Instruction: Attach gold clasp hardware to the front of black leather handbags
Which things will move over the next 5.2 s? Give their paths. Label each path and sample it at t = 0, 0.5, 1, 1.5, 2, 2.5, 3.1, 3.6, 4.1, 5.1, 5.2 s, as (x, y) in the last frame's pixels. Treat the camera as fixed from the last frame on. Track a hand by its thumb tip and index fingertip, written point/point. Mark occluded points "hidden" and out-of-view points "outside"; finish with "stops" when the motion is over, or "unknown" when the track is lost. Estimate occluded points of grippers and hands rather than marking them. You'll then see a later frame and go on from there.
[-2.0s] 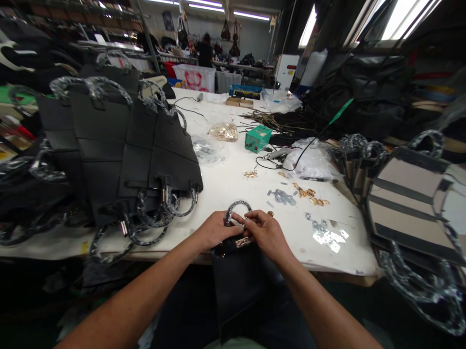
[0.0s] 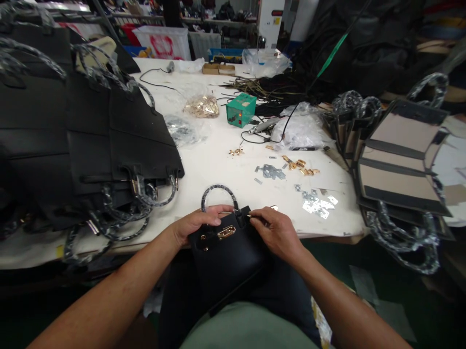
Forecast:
right hand: (253, 219)/(247, 217) (252, 219)/(247, 216) (250, 220)/(244, 216) (254, 218)/(250, 215) (251, 217)/(247, 214) (251, 218)/(248, 214) (247, 217)/(243, 215) (253, 225)/(242, 224) (249, 224)/(240, 219) (249, 221)/(241, 215) (250, 220)/(245, 204)

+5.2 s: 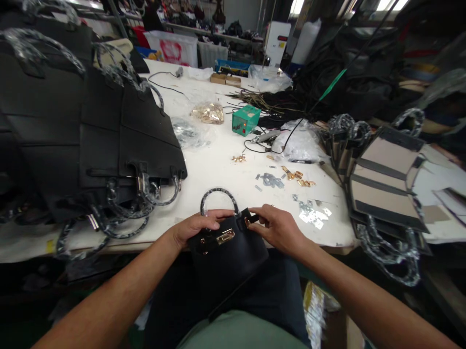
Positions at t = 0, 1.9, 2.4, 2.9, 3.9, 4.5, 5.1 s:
black leather handbag panel with handles: (227, 258) (449, 222) (415, 201) (397, 190) stops
black leather handbag panel with handles: (130, 136) (130, 136) (98, 129) (119, 136) (235, 256) (242, 251) (242, 225)
right hand: (252, 224)/(249, 209) outside unknown

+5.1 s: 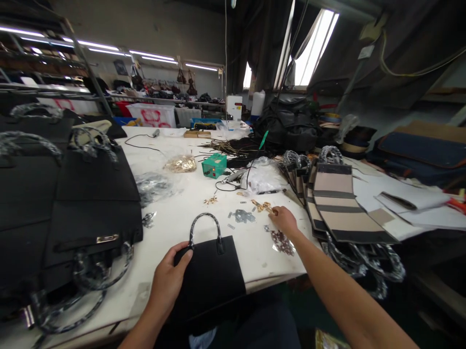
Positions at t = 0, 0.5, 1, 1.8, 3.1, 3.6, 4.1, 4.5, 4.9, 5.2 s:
black leather handbag panel with handles: (209, 275) (202, 281) (200, 284) (226, 284) hidden hidden (196, 329) (214, 302) (212, 287) (213, 288)
small gold clasp fitting: (270, 211) (268, 214) (267, 211) (269, 208) hidden hidden (239, 274) (241, 250) (223, 251) (215, 253)
left hand: (192, 251)/(188, 243) (186, 265)/(189, 248) (186, 263)/(188, 255) outside unknown
right hand: (272, 215)/(272, 215) (267, 217)/(270, 216) (268, 214)/(269, 215) (267, 214)/(266, 206) unknown

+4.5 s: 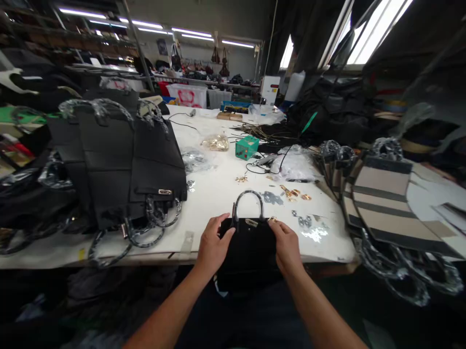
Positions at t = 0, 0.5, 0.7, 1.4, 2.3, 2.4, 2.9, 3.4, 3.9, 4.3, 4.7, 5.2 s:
black leather handbag panel with handles: (249, 252) (247, 242) (247, 243) (245, 245) (235, 244) stops
small gold clasp fitting: (273, 220) (257, 217) (250, 218) (239, 225) (231, 222) (231, 222) (231, 222) (229, 224) (228, 225) (229, 226) hidden hidden
left hand: (231, 228)/(230, 216) (239, 216)/(236, 218) (244, 218)/(235, 223) (231, 222)/(231, 224) (223, 222)/(227, 222) stops
right hand: (271, 221)/(268, 225) (261, 221)/(257, 215) (253, 221)/(246, 217) (241, 231)/(240, 223) (235, 222)/(235, 221) (235, 223)/(235, 220) (232, 225)/(233, 223) (231, 227)/(232, 226) (228, 228)/(228, 225) stops

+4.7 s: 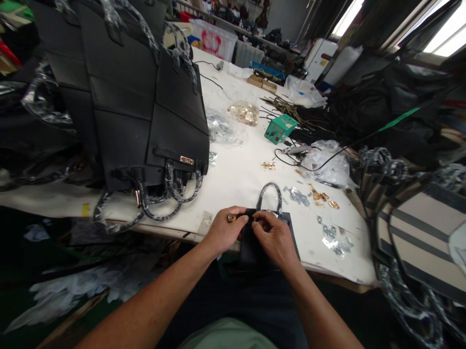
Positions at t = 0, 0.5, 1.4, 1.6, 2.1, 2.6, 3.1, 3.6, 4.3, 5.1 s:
black leather handbag panel with handles: (262, 242) (261, 242) (268, 243) (271, 244) (274, 246) (266, 236) (264, 237) (263, 241) stops
small gold clasp fitting: hidden hidden (256, 219) (257, 221) (259, 227) (251, 220) (246, 221) hidden hidden (246, 221)
small gold clasp fitting: hidden hidden hidden hidden hidden hidden (324, 200) (290, 217) (276, 205) (289, 220)
left hand: (251, 219)/(254, 215) (250, 218)/(253, 214) (256, 216)/(251, 209) (270, 221)/(262, 210) (273, 207)/(262, 213) (267, 215)/(263, 207) stops
right hand: (257, 222)/(253, 219) (258, 223)/(253, 220) (283, 231)/(282, 223) (285, 227)/(285, 213) (305, 224)/(299, 226) (315, 207)/(312, 202) (322, 205)/(321, 205) (291, 221)/(288, 217) (277, 211)/(274, 206) (292, 222)/(289, 222)

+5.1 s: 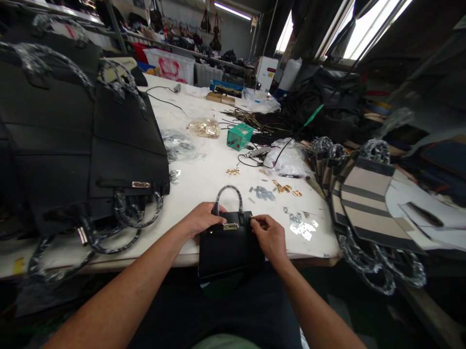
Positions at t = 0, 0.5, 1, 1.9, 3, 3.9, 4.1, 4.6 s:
black leather handbag panel with handles: (229, 245) (228, 246) (227, 244) (231, 253) (231, 257) (229, 250) stops
small gold clasp fitting: (211, 232) (211, 231) (211, 236) (212, 243) (212, 247) hidden hidden hidden
left hand: (227, 222)/(227, 216) (226, 222)/(226, 216) (231, 211)/(237, 212) (226, 227)/(239, 217) (227, 229)/(239, 219) (226, 226)/(239, 220) stops
right hand: (254, 220)/(253, 221) (253, 222)/(252, 222) (253, 225)/(249, 219) (251, 227)/(249, 224) (250, 228)/(246, 227) (248, 231)/(249, 225) (248, 232)/(247, 227) (247, 236)/(249, 235)

